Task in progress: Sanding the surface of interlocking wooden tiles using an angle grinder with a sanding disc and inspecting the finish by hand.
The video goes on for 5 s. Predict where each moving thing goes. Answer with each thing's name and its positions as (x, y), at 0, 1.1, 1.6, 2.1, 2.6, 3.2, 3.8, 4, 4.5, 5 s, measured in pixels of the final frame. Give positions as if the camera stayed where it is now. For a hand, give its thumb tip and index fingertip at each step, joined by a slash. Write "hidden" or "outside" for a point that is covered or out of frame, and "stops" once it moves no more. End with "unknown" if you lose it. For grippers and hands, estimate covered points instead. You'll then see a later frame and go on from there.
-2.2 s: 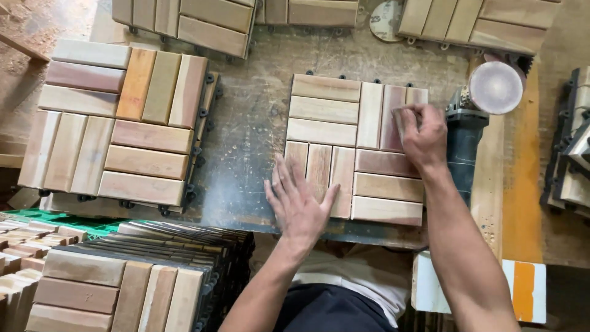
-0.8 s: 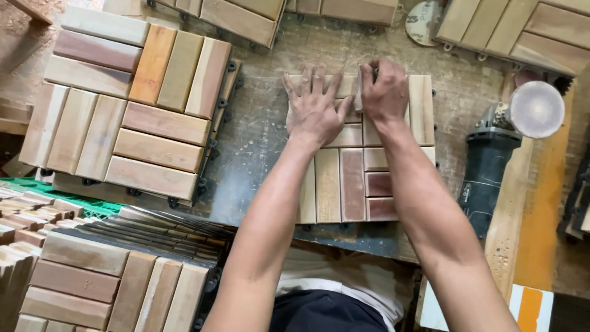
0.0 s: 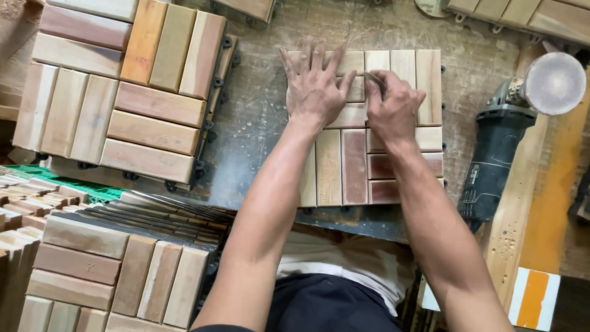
folded piece of sandpaper: (373, 82) (391, 182) (371, 58) (370, 140) (370, 206) (369, 115) (370, 80) (371, 112) (368, 199) (405, 203)
left hand: (356, 73)/(344, 42) (353, 77)/(340, 48) (355, 74)/(342, 46) (356, 75)/(341, 45) (355, 77)/(339, 48) (348, 105)/(317, 78) (350, 105)/(322, 73) (349, 105)/(321, 73) (348, 106)/(320, 77) (359, 94)/(351, 67)
right hand: (367, 79)/(367, 76) (397, 172)/(400, 166) (362, 42)/(371, 51) (366, 128)/(371, 127) (366, 199)/(372, 192) (367, 102)/(372, 103) (367, 69)/(371, 78) (367, 105)/(371, 109) (364, 191)/(371, 191) (409, 181)/(414, 187)

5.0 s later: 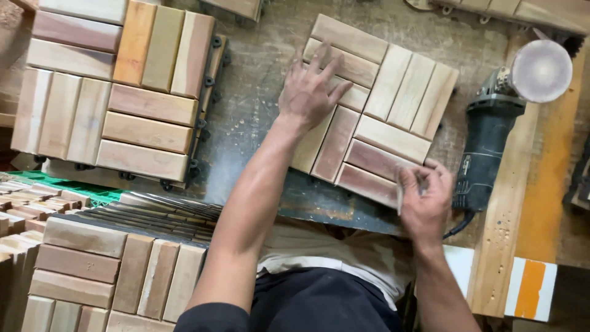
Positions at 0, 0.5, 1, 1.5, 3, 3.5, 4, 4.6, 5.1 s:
wooden slat deck tile: (362, 113) (356, 113) (364, 109) (374, 104) stops
folded piece of sandpaper: (400, 191) (384, 160) (363, 150) (358, 115) (364, 164) (360, 182) (358, 110) (359, 164) (336, 188)
left hand: (351, 85)/(343, 58) (320, 102)/(275, 79) (330, 95)/(290, 62) (346, 78)/(322, 35) (344, 71)/(323, 28) (345, 73)/(324, 31) stops
right hand: (403, 169)/(409, 176) (382, 159)/(386, 157) (361, 146)/(365, 144) (354, 105)/(361, 110) (355, 166)/(363, 163) (355, 178)/(364, 174) (355, 101)/(362, 107) (354, 162)/(361, 162) (336, 177)/(342, 176)

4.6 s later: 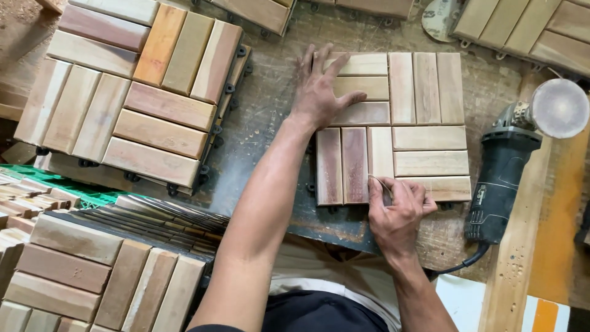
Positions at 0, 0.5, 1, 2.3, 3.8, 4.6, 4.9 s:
wooden slat deck tile: (391, 126) (391, 126) (391, 126) (386, 140) (387, 121) stops
folded piece of sandpaper: (374, 186) (349, 210) (350, 134) (444, 187) (372, 202) (371, 132) (372, 144)
left hand: (364, 94)/(348, 56) (366, 95)/(348, 56) (365, 93)/(349, 56) (337, 166)/(295, 138) (347, 104)/(305, 86) stops
right hand: (369, 184)/(375, 185) (349, 198)/(355, 197) (343, 128)/(348, 133) (442, 179)/(450, 182) (374, 191)/(377, 196) (365, 121)/(372, 127) (369, 138)/(374, 142)

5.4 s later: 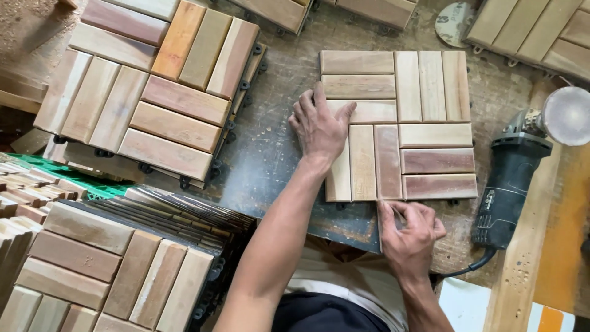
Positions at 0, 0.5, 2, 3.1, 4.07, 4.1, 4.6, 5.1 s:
wooden slat deck tile: (398, 124) (398, 124) (399, 124) (367, 140) (380, 145) (379, 146) (380, 123) (379, 119)
folded piece of sandpaper: (380, 219) (358, 179) (453, 167) (392, 213) (426, 189) (422, 184) (388, 159) (372, 147)
left hand: (353, 103)/(319, 84) (350, 96)/(319, 79) (364, 136)/(334, 107) (345, 109)/(312, 81) (348, 165)/(304, 129) (348, 172)/(305, 137) (341, 118)/(315, 81) (341, 113)/(318, 84)
right hand: (379, 209)/(386, 211) (354, 172)/(359, 179) (472, 160)/(476, 150) (386, 220)/(386, 211) (422, 198)/(421, 179) (421, 191)/(418, 176) (387, 157)/(385, 156) (366, 149)/(369, 143)

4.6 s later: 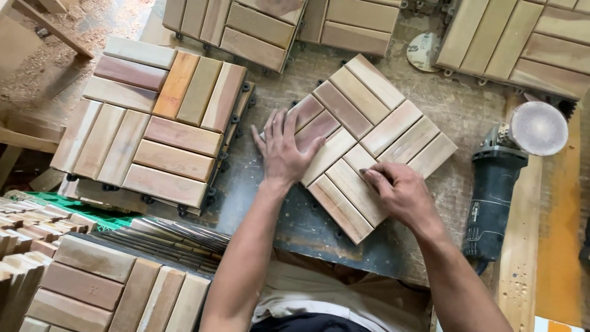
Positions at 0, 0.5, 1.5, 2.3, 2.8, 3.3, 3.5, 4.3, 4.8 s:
wooden slat deck tile: (359, 143) (355, 140) (372, 161) stops
folded piece of sandpaper: (369, 176) (355, 165) (362, 195) (334, 163) (335, 218) (341, 253) (337, 229) (331, 205) (334, 252)
left hand: (324, 140)/(298, 109) (324, 136)/(301, 111) (355, 122)/(333, 96) (353, 119)/(333, 95) (353, 120)/(331, 94) (342, 128)/(331, 98) (328, 166)/(322, 140) (321, 203)/(312, 177) (322, 205)/(309, 177)
right hand: (368, 174)/(367, 173) (350, 168)/(353, 162) (360, 194)/(360, 194) (331, 160)/(331, 156) (333, 207)/(335, 201) (336, 241)/(339, 234) (336, 214)/(337, 210) (329, 192)/(331, 192) (331, 242)/(332, 232)

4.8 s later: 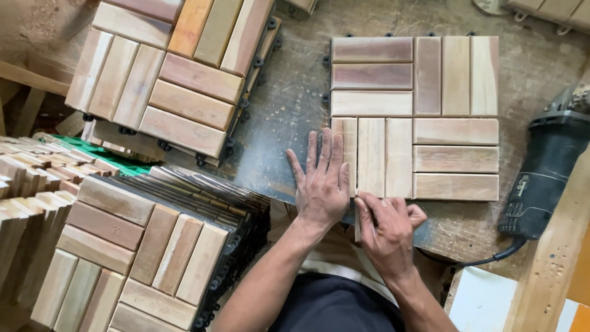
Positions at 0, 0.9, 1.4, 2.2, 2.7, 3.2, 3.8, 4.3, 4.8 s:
wooden slat deck tile: (413, 117) (396, 138) (399, 141) (400, 139) (400, 139) (400, 139) (400, 139) (400, 139) (412, 136)
folded piece of sandpaper: (358, 217) (398, 255) (374, 200) (391, 238) (363, 173) (380, 214) (372, 186) (389, 228) (403, 187)
left hand: (347, 167)/(337, 136) (343, 110)/(349, 90) (362, 97)/(367, 78) (368, 94)/(371, 75) (368, 90)/(370, 74) (367, 92)/(368, 75) (367, 92)/(371, 75) (366, 92)/(371, 74) (392, 81)/(399, 68)
right hand: (355, 207)/(356, 197) (400, 249)/(397, 247) (368, 192)/(369, 189) (384, 235)/(386, 229) (356, 169)/(359, 168) (372, 214)/(374, 209) (368, 179)/(367, 179) (385, 224)/(382, 219) (399, 179)/(400, 178)

